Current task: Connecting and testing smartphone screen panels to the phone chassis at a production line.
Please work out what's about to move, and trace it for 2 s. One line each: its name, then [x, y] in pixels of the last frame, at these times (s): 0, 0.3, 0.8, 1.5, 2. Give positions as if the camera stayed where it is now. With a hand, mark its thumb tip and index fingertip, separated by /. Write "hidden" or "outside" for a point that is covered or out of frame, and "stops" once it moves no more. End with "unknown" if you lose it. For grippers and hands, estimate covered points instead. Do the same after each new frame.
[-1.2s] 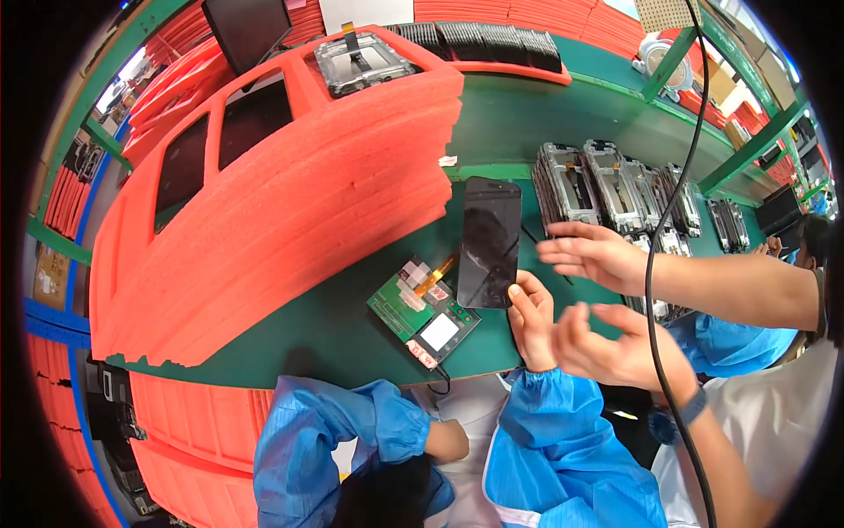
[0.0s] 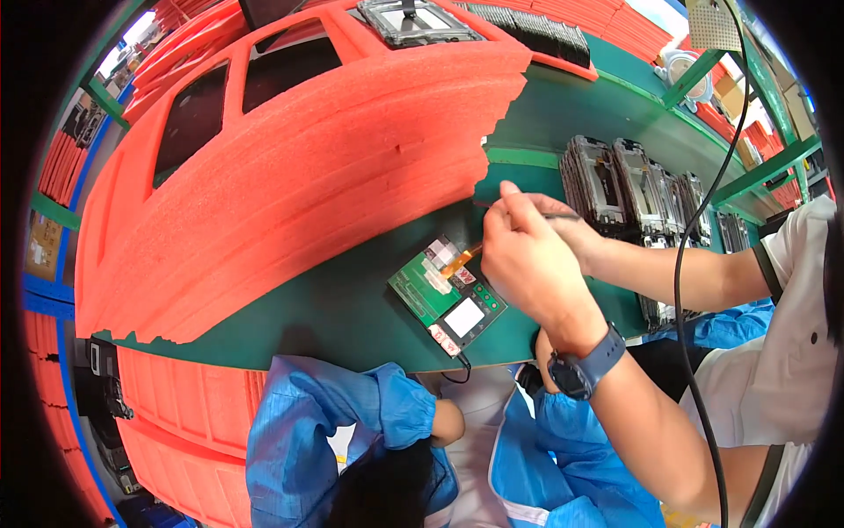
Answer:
smartphone screen panel: [551, 215] [527, 174] [517, 175] [517, 183] [531, 185]
green circuit board tester with ribbon cable: [447, 296] [451, 286] [474, 282] stops
left hand: [433, 434]/[442, 436] [452, 435]/[458, 438] [463, 439]/[466, 438] [467, 433]/[468, 430] [454, 426]/[453, 424]
right hand: [516, 249]/[494, 228] [511, 261]/[439, 287] [525, 263]/[466, 299] [504, 274]/[488, 260] [540, 249]/[543, 245]

